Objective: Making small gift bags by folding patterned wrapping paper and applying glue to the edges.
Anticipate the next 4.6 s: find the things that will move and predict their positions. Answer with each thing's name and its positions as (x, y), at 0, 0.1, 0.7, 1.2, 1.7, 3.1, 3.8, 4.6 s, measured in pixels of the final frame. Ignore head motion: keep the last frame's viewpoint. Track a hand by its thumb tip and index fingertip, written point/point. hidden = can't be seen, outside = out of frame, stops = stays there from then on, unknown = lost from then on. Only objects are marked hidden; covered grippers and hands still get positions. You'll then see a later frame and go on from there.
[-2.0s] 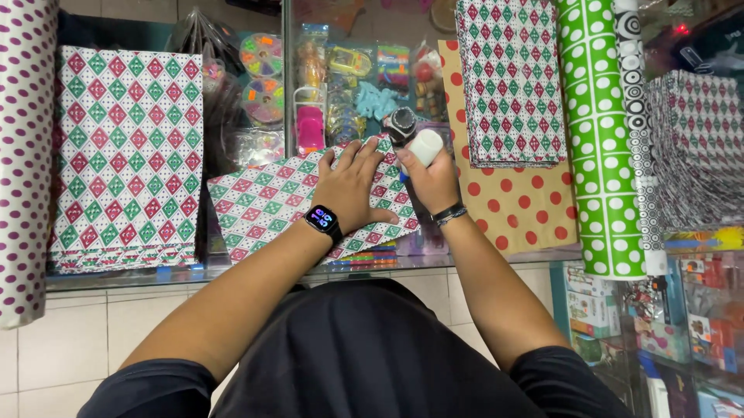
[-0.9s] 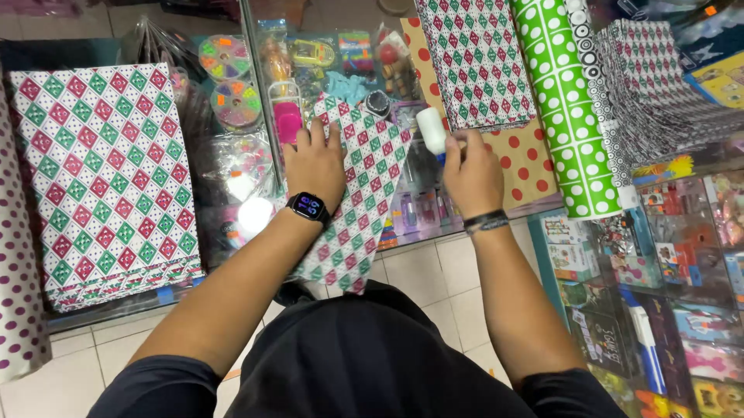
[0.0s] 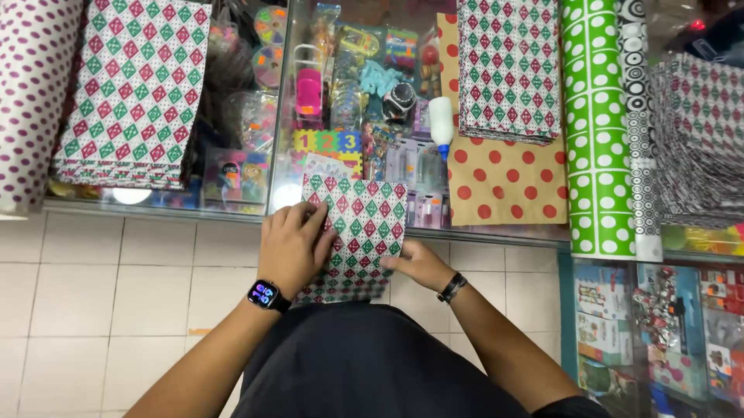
red and green diamond-patterned paper bag: (351, 238) (359, 242) (348, 218) (335, 215) (331, 218) (328, 221) (332, 219) (332, 215)
left hand: (335, 233)/(327, 207) (334, 243)/(325, 217) (331, 198)/(330, 160) (330, 183)/(337, 161) (332, 182)/(336, 163) (313, 184)/(327, 168) (298, 188)/(300, 183) (292, 190)/(289, 187)
right hand: (380, 259)/(373, 251) (388, 244)/(386, 253) (372, 222)/(393, 245) (351, 185)/(369, 145) (340, 178)/(339, 157) (343, 184)/(335, 169) (372, 190)/(354, 172) (393, 193)/(387, 171)

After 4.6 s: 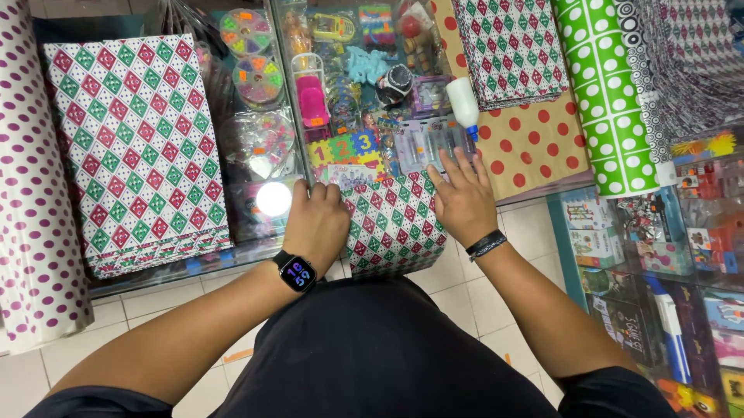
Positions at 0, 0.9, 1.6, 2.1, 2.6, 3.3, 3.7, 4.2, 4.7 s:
red and green diamond-patterned paper bag: (387, 225) (382, 228) (397, 224) (403, 231) (417, 239) (416, 247) (342, 246) (109, 75) (120, 140)
left hand: (342, 212)/(335, 209) (359, 216)/(352, 196) (361, 221)/(348, 198) (378, 223)/(355, 201) (395, 229)/(386, 214) (402, 240)/(383, 242) (282, 229)/(265, 227) outside (86, 257)/(100, 245)
right hand: (438, 187)/(428, 168) (409, 205)/(398, 179) (447, 194)/(434, 170) (414, 207)/(419, 177) (416, 226)/(405, 209) (418, 233)/(419, 230) (378, 197)/(380, 199) (228, 108)/(198, 114) (225, 219)/(212, 213)

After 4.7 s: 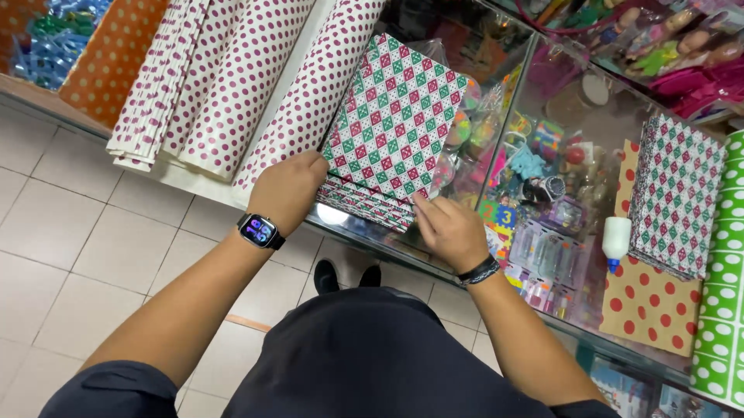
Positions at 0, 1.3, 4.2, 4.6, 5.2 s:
red and green diamond-patterned paper bag: (677, 195) (677, 195) hidden (453, 197) (443, 187)
left hand: (310, 176)/(321, 174) (533, 294)/(521, 290) unknown
right hand: (419, 211)/(415, 201) (640, 237)/(699, 214) unknown

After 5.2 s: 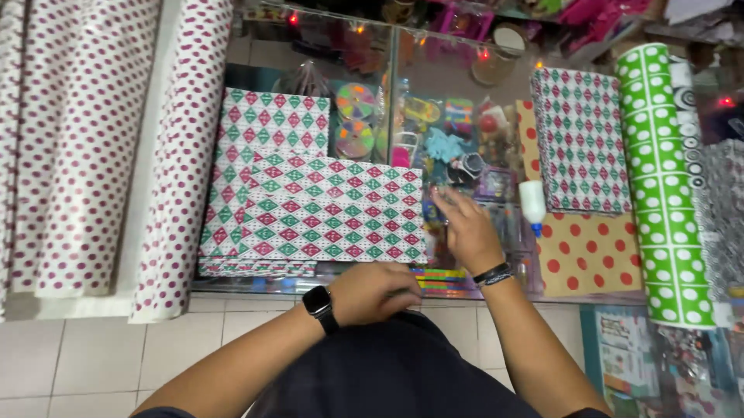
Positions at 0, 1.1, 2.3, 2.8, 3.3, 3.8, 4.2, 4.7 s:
white glue bottle with blue nozzle: (532, 204) (467, 144) (480, 196) (499, 230) (537, 221) (524, 211) stops
red and green diamond-patterned paper bag: (332, 209) (389, 229) (387, 231) (378, 235) (379, 237) (428, 275) (461, 314) (483, 310)
left hand: (417, 301)/(419, 292) (473, 251)/(448, 186) (461, 249)/(438, 202) (444, 236)/(435, 202) (425, 232)/(433, 205) (452, 240)/(414, 228) (460, 291)/(430, 283) (461, 289)/(462, 246)
right hand: (451, 217)/(434, 197) (450, 145)/(454, 142) (462, 197)/(472, 196) (484, 229)/(489, 232) (524, 216)/(541, 218) (487, 317)/(482, 328) (476, 311)/(467, 318) (480, 305)/(484, 321)

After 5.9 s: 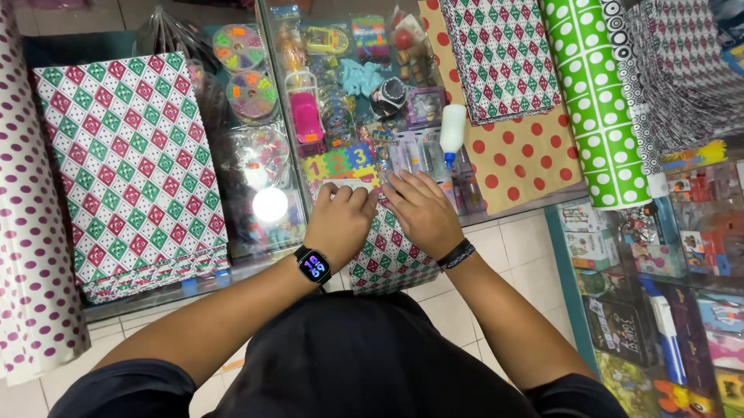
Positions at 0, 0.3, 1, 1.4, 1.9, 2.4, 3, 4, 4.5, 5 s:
red and green diamond-patterned paper bag: (384, 242) (385, 244) (385, 249) (386, 249) (382, 242) (385, 249) (382, 248) (393, 261) (405, 264) (356, 195)
left hand: (375, 215)/(375, 197) (372, 216)/(373, 202) (373, 222)/(373, 198) (368, 227)/(361, 202) (352, 245)/(332, 224) (348, 237)/(328, 222) (336, 234)/(328, 220) (391, 241)/(384, 227) (386, 279)/(378, 282) (253, 266)/(243, 256)
right hand: (385, 206)/(381, 190) (388, 207)/(384, 192) (391, 209)/(380, 198) (406, 213)/(392, 192) (427, 211)/(421, 184) (424, 209)/(422, 179) (420, 212)/(401, 185) (404, 238)/(404, 226) (444, 253)/(443, 254) (418, 147)/(414, 150)

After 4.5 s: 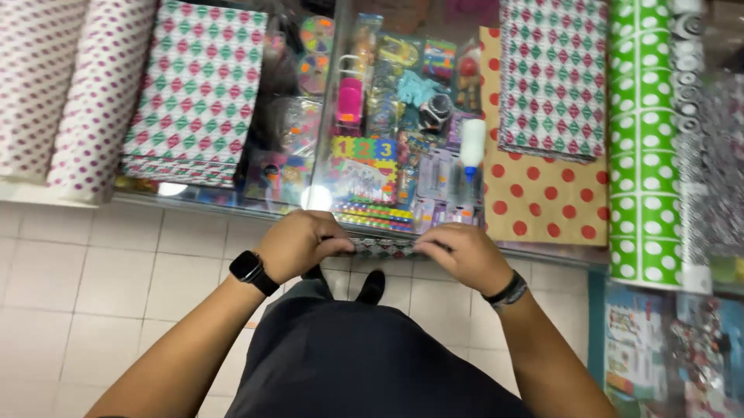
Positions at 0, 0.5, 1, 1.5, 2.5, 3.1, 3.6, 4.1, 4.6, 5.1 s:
white glue bottle with blue nozzle: (472, 146) (472, 146) (472, 146) (472, 146) (472, 146) (472, 146) (472, 146) (472, 146) (474, 109) (445, 83)
red and green diamond-patterned paper bag: (382, 247) (360, 162) outside (213, 78) (205, 87) stops
red and green diamond-patterned paper bag: (553, 75) (553, 75) (553, 75) (553, 75) (553, 75) (568, 70) (339, 64) (331, 139) (336, 154) (338, 159)
left hand: (352, 243)/(346, 245) (240, 174)/(238, 167) (87, 127)/(83, 98) (153, 143)/(139, 110) (376, 186)/(382, 166) (417, 202)/(422, 184) (397, 236)/(404, 235) (396, 188)/(404, 152) (416, 179)/(418, 132) (415, 183)/(414, 111)
right hand: (417, 243)/(417, 244) (406, 112)/(404, 116) (217, 87)/(187, 71) (226, 162)/(213, 149) (529, 155)/(545, 122) (574, 116)/(571, 107) (402, 167)/(389, 160) (440, 159)/(433, 147) (450, 104)/(469, 105) (424, 79)/(435, 79)

